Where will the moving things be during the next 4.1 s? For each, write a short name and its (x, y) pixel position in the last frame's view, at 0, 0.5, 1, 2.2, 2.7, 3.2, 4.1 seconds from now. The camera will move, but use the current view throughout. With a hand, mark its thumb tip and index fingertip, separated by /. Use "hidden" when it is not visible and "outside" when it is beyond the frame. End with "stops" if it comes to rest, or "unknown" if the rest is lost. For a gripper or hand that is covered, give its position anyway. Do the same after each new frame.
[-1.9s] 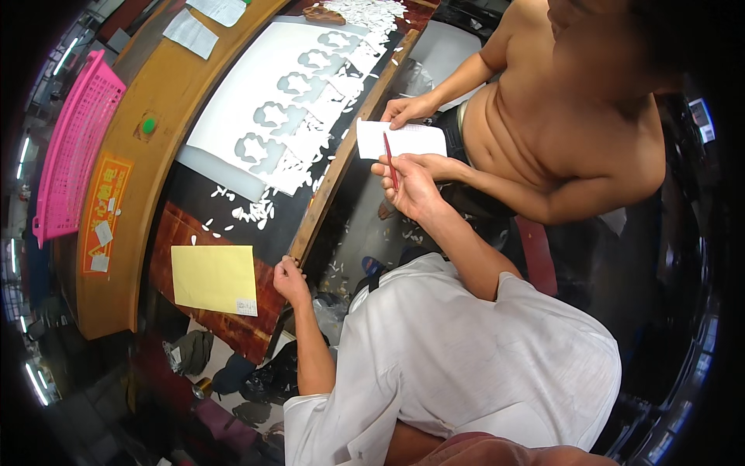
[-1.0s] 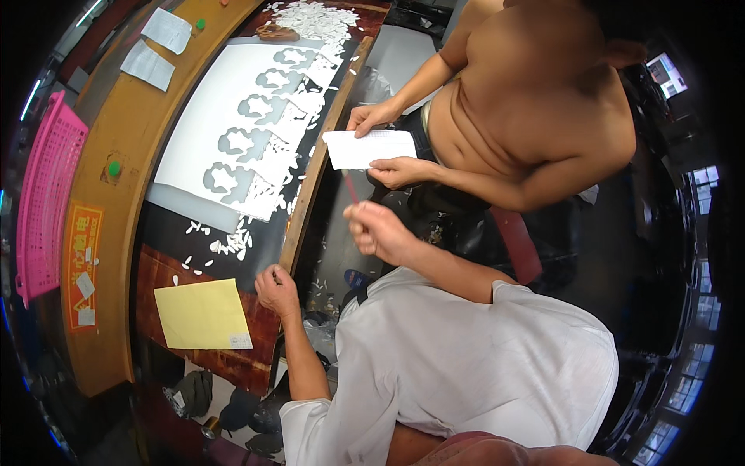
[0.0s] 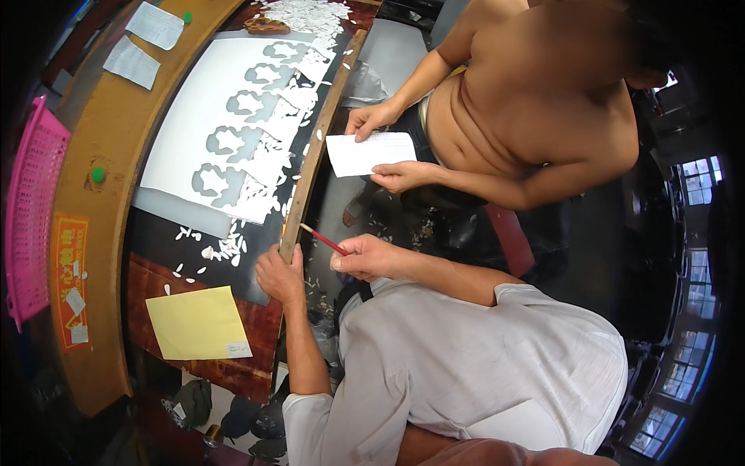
red pencil: (327, 242) (346, 241) hidden (428, 303) (426, 297) (423, 296) (421, 292)
white paper note: (371, 154) (371, 154) (371, 154) (371, 154) (371, 154) (357, 181) (352, 194)
left hand: (296, 247)/(276, 246) (294, 247)/(275, 249) (296, 252)/(270, 235) (301, 247)/(283, 228) (334, 205)/(336, 218) (344, 196)/(343, 210) (334, 207)/(333, 221)
right hand: (332, 264)/(339, 270) (351, 260)/(357, 266) (446, 274)/(448, 281) (417, 309)/(416, 311) (414, 303)/(413, 307) stops

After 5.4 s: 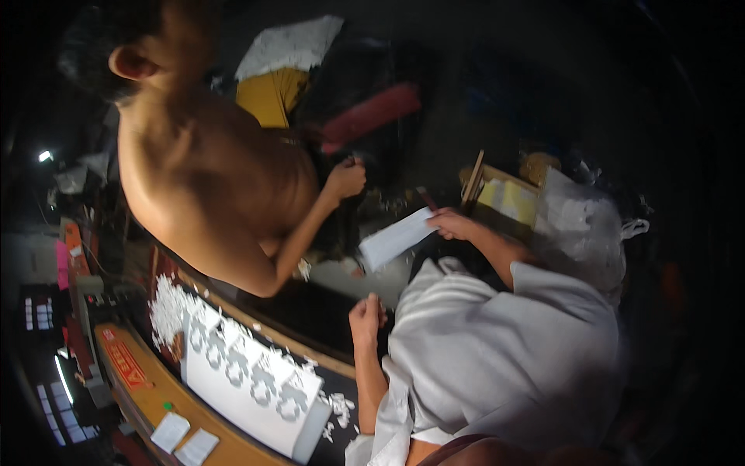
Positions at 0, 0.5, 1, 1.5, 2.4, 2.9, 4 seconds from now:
red pencil: (430, 203) (477, 201) (486, 208) (469, 235) (482, 244) (488, 249) (470, 256)
white paper note: (398, 239) (456, 191) (457, 201) (442, 212) (484, 203) (496, 212) (479, 220)
left hand: (372, 293)/(380, 304) (374, 278)/(380, 287) (383, 244)/(386, 252) (326, 207)/(329, 213) (398, 182)/(391, 192) (437, 164)/(429, 171) (454, 89)/(450, 92)
right hand: (427, 222)/(431, 221) (465, 212)/(466, 213) (475, 217)/(474, 220) (454, 236)/(455, 240) (474, 235)/(476, 238) (481, 238)/(481, 244) (461, 244)/(458, 250)

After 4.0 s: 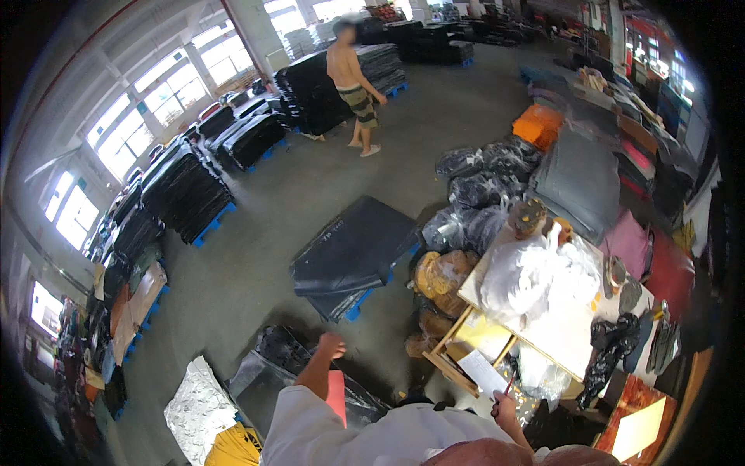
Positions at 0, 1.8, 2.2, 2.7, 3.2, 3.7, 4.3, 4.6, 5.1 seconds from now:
red pencil: (509, 387) hidden (501, 376) (475, 354) hidden hidden hidden hidden hidden
white paper note: (483, 374) (459, 367) (475, 340) (475, 340) hidden hidden hidden hidden hidden
wooden drawer: (475, 345) (465, 358) (474, 346) (471, 347) hidden hidden hidden hidden hidden
yellow envelope: (639, 429) (639, 429) (639, 429) (639, 429) (639, 429) (639, 429) (638, 430) (636, 431) (601, 449)
left hand: (340, 336)/(342, 342) (440, 388)/(440, 385) (456, 366)/(454, 367) (459, 360)/(459, 364) (473, 329)/(478, 333) (493, 386)/(487, 386) (616, 420)/(620, 395) (615, 417)/(615, 407) (553, 443)/(549, 438)
right hand: (495, 393)/(500, 396) (476, 381)/(480, 384) (495, 376)/(501, 377) (481, 361)/(487, 356) (489, 418)/(492, 417) (469, 451)/(467, 449) outside outside (584, 460)/(583, 454)

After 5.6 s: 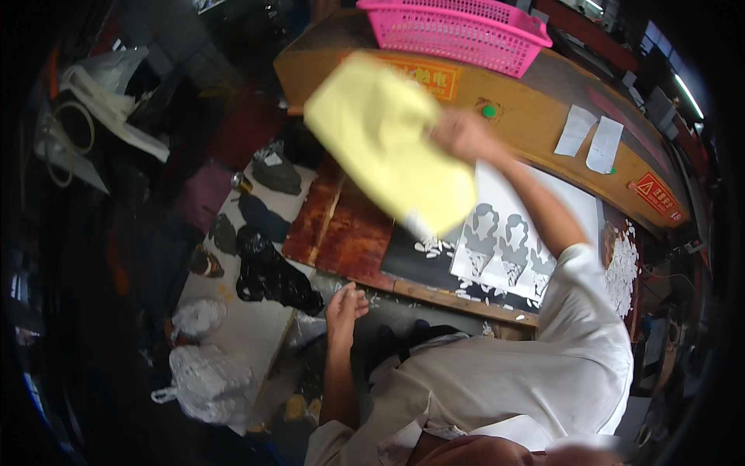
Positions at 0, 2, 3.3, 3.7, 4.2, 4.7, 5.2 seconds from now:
large white sheet with cutouts: (524, 231) (524, 231) (548, 233) (539, 248) (533, 247) (536, 237) (531, 231)
brown cutting die with holes: (608, 247) (608, 247) (608, 247) (608, 247) (608, 247) (606, 229) (601, 214)
left hand: (350, 293)/(353, 287) (387, 202)/(392, 210) (432, 238)/(428, 250) (437, 269)/(426, 270) (434, 261)/(423, 266) (497, 240)/(489, 218) (507, 239)/(500, 217)

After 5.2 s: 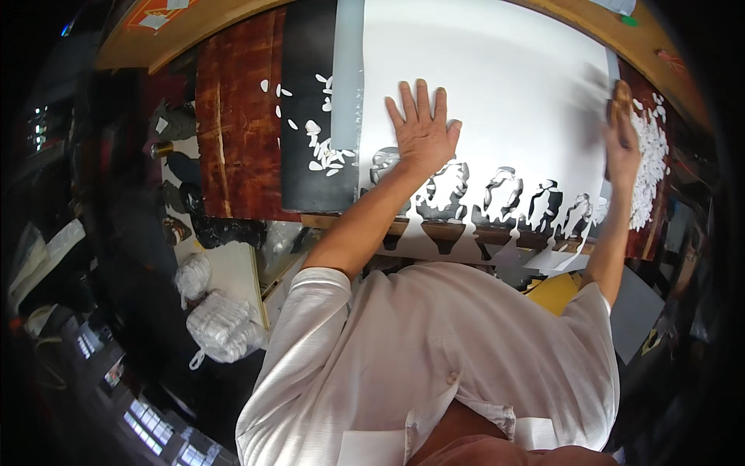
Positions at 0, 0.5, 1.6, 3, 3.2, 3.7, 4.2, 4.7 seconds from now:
brown cutting die with holes: (620, 111) (363, 90) (286, 278) (286, 278) (286, 278) (307, 262) (364, 270) (375, 323)
red-brown and black sliding press table: (431, 128) (431, 128) (404, 93) (331, 198) (335, 243) (338, 264) (338, 264) (371, 282)
left hand: (454, 123)/(438, 91) (390, 137)/(374, 112) (357, 147)/(350, 138) (321, 224)/(315, 225) (317, 259)/(314, 258) (338, 270)/(339, 265) (302, 296)/(303, 289) (303, 286)/(309, 283)
right hand: (601, 124)/(615, 111) (402, 116)/(408, 87) (444, 111)/(455, 96) (388, 254)/(396, 254) (392, 290)/(397, 285) (340, 244)/(345, 212) (392, 252)/(399, 227) (430, 290)/(444, 274)

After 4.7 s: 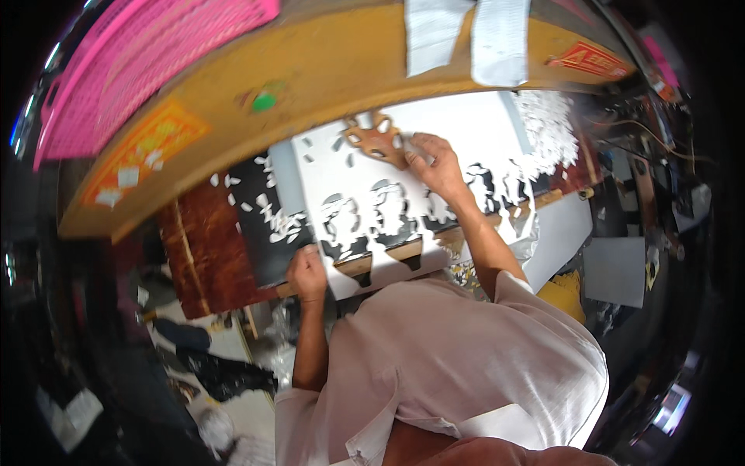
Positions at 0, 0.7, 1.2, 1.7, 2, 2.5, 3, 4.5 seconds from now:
brown cutting die with holes: (376, 139) (387, 184) (394, 218) (401, 235) (401, 235) hidden hidden (442, 365)
red-brown and black sliding press table: (367, 186) (370, 220) (373, 257) (376, 266) (374, 263) (407, 272) (408, 285) (423, 334)
left hand: (310, 247)/(315, 248) (320, 234)/(316, 245) (345, 293)/(343, 301) (362, 323)/(360, 330) (358, 318)/(356, 324) (340, 302)/(338, 307) (339, 301)/(335, 303) (420, 337)/(417, 332)
right hand: (412, 156)/(413, 141) (456, 209)/(454, 199) (401, 219)/(405, 189) (408, 240)/(411, 222) (405, 232)/(405, 215) (561, 227)/(566, 209) (484, 261)/(489, 260) (440, 335)/(442, 319)

